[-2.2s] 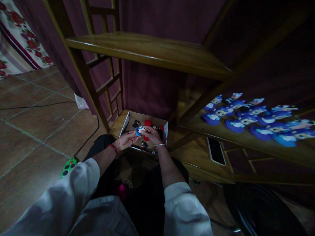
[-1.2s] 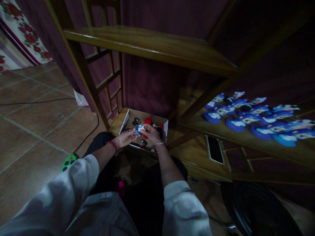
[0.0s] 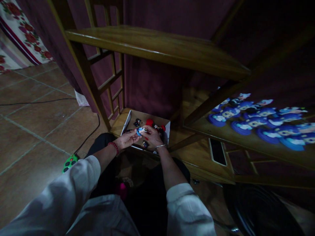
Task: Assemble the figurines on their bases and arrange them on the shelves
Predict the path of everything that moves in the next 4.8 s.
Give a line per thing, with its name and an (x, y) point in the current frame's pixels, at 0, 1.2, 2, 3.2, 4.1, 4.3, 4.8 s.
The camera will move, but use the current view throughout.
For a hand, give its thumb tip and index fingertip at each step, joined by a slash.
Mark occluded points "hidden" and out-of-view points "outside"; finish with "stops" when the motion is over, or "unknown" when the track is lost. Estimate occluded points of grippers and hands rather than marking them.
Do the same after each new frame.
small white and black figurine: (141, 130) (142, 131) (142, 133) (141, 132) (144, 132) (146, 134) (147, 135)
light blue round base: (139, 132) (140, 133) (139, 135) (138, 134) (141, 134) (143, 136) (142, 139)
left hand: (137, 130)/(139, 132) (138, 133)/(139, 131) (138, 136)/(140, 133) (138, 137)/(140, 133) (139, 135)/(141, 132) (142, 136)/(144, 134) (140, 138)/(143, 140)
right hand: (141, 133)/(142, 129) (141, 134)/(140, 129) (141, 134)/(140, 131) (140, 134)/(140, 131) (143, 134)/(142, 128) (146, 136)/(145, 130) (145, 140)/(146, 131)

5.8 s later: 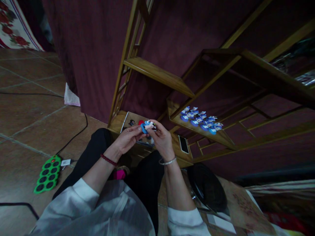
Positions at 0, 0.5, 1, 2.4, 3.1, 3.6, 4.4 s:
small white and black figurine: (149, 125) (153, 131) (156, 131) (172, 141) (175, 141) (168, 139) (162, 138)
light blue round base: (145, 128) (148, 134) (152, 133) (169, 144) (172, 143) (167, 142) (160, 142)
left hand: (143, 130)/(147, 127) (147, 135)/(150, 135) (149, 134)/(153, 131) (166, 145)/(166, 140) (169, 144)/(171, 139) (166, 143)/(167, 139) (163, 142)/(163, 142)
right hand: (148, 130)/(149, 122) (151, 135)/(151, 127) (155, 135)/(155, 127) (174, 144)/(172, 138) (177, 144)/(176, 139) (169, 142)/(168, 136) (162, 141)/(160, 137)

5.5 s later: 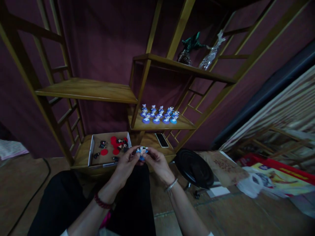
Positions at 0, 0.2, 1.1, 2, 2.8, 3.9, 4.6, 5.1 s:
small white and black figurine: (143, 151) (151, 148) (176, 141) (182, 140) (188, 134) (170, 136) (145, 138) (131, 140)
light blue round base: (142, 157) (149, 155) (174, 144) (181, 142) (186, 136) (170, 140) (143, 142) (129, 143)
left hand: (142, 152)/(142, 147) (150, 150)/(149, 150) (176, 140)/(175, 143) (180, 143)/(178, 139) (183, 138)/(184, 134) (170, 140)/(166, 136) (144, 144)/(142, 138) (127, 144)/(128, 139)
right hand: (144, 154)/(141, 149) (150, 153)/(149, 148) (176, 146)/(173, 142) (181, 145)/(181, 138) (187, 140)/(188, 134) (171, 138)/(169, 135) (145, 142)/(145, 139) (130, 143)/(130, 140)

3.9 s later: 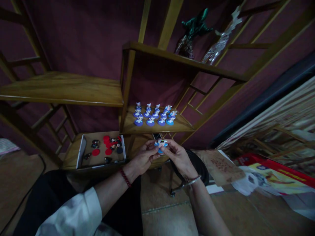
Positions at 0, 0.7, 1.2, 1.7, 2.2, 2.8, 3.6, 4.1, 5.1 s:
small white and black figurine: (161, 144) (131, 146) (115, 148) (106, 157) (108, 157) (107, 149) (103, 145) (112, 144) (165, 143)
light blue round base: (161, 149) (129, 151) (113, 152) (104, 162) (106, 162) (106, 154) (102, 150) (111, 150) (164, 147)
left hand: (161, 149)/(157, 143) (128, 155)/(128, 146) (109, 155)/(112, 147) (99, 163)/(103, 158) (101, 164)/(105, 158) (100, 156)/(104, 148) (99, 151)/(102, 143) (108, 147)/(112, 141) (165, 145)/(163, 140)
right hand: (162, 148)/(161, 143) (131, 152)/(132, 147) (114, 153)/(116, 147) (105, 161)/(106, 157) (107, 162)/(109, 158) (109, 155)/(112, 146) (103, 148)/(103, 142) (112, 147)/(114, 140) (162, 150)/(166, 137)

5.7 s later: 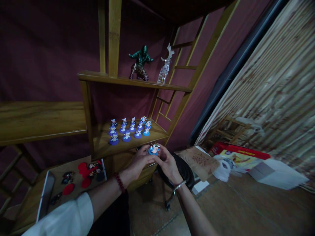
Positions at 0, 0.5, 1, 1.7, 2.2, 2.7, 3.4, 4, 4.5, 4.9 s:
small white and black figurine: (155, 148) (160, 137) (158, 131) (157, 130) stops
light blue round base: (153, 151) (159, 140) (157, 134) stops
left hand: (156, 156)/(154, 147) (160, 152)/(161, 141) (159, 143)/(161, 137) (159, 147)/(157, 138) (159, 150)/(156, 139) (158, 153)/(157, 139) (159, 144)/(164, 139) (156, 151)/(159, 140) (156, 153)/(159, 139) (159, 150)/(159, 138)
right hand: (153, 156)/(156, 145) (158, 143)/(161, 135) (157, 136)/(160, 129) (156, 134)/(158, 129) (155, 134)/(156, 128) (155, 134)/(156, 128) (155, 135)/(156, 128) (158, 129)/(158, 124) (148, 119)/(147, 114) (145, 120)/(143, 114)

